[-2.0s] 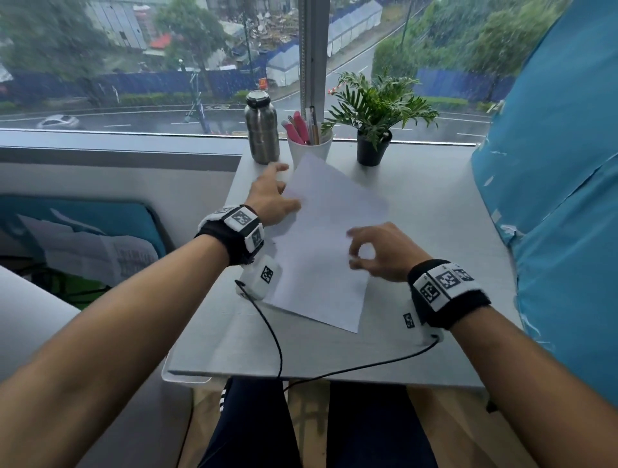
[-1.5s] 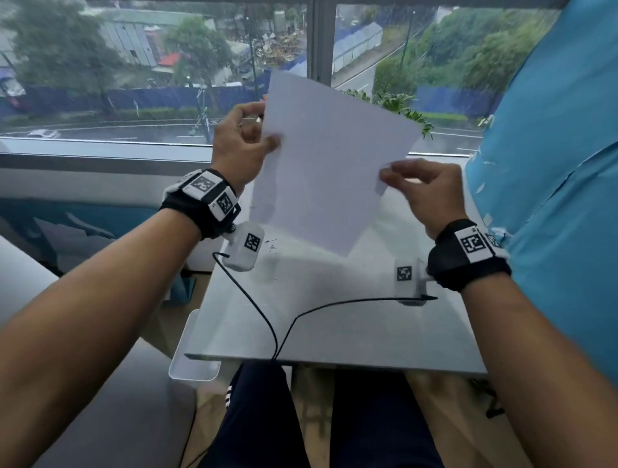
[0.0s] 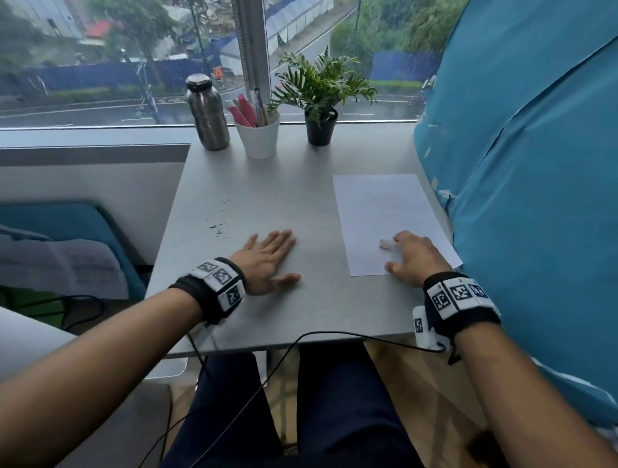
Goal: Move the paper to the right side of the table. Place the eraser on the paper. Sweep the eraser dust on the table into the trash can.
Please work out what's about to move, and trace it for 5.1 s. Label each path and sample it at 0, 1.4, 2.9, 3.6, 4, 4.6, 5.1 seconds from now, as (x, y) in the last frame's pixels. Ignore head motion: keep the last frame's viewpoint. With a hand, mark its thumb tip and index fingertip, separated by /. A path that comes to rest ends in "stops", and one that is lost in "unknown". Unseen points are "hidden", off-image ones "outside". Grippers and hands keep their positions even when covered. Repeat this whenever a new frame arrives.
left hand: (299, 275)/(294, 237) (253, 265)/(237, 228) (259, 358)/(286, 310) (253, 292)/(255, 248) (307, 323)/(316, 279) (234, 205)/(229, 184) (218, 243)/(236, 209)
right hand: (389, 261)/(398, 240) (383, 281)/(385, 270) stops

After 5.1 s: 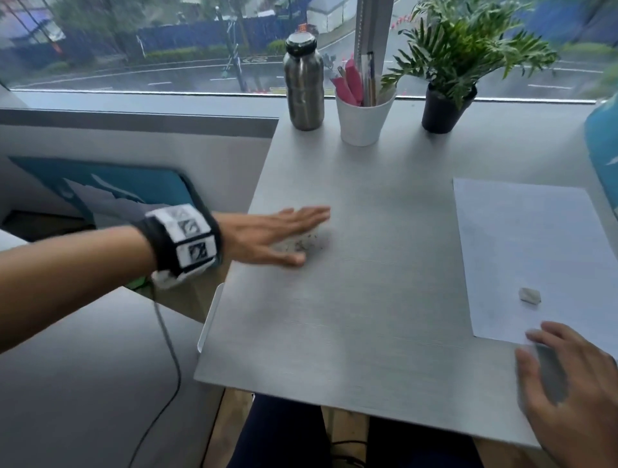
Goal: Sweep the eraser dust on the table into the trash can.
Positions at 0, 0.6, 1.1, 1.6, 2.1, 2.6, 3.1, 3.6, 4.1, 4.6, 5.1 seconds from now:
left hand: (304, 261)/(328, 217) (324, 270)/(353, 224) (341, 279)/(345, 222) (428, 288)/(415, 234) (452, 283)/(420, 225) (375, 239)/(349, 200) unknown
right hand: (524, 356)/(529, 336) (523, 354)/(529, 334) (525, 358)/(530, 338) (534, 358)/(542, 344) (533, 359)/(542, 348) (532, 358)/(541, 349) unknown

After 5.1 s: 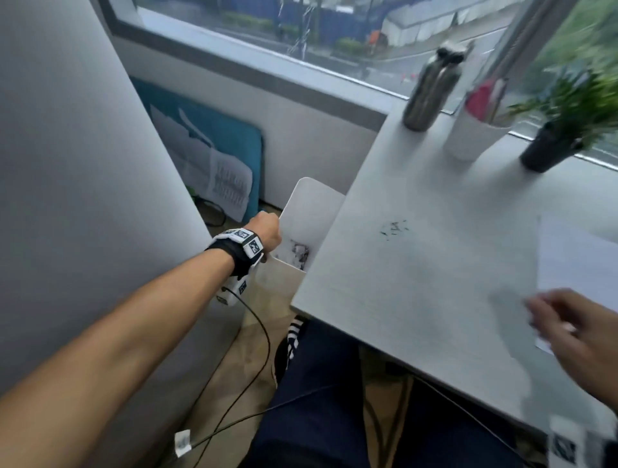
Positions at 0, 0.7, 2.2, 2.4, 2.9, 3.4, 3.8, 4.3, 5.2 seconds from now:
white plastic trash can: hidden (299, 241) (295, 245) (292, 252) (286, 265) (284, 276) (263, 299) (265, 286) (305, 217)

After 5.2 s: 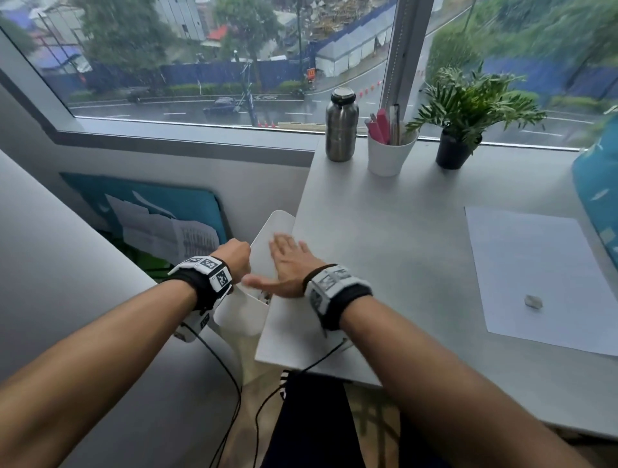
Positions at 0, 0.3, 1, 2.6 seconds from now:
right hand: (247, 279)/(277, 238) (324, 241)/(367, 210) (253, 305)/(286, 247) unknown

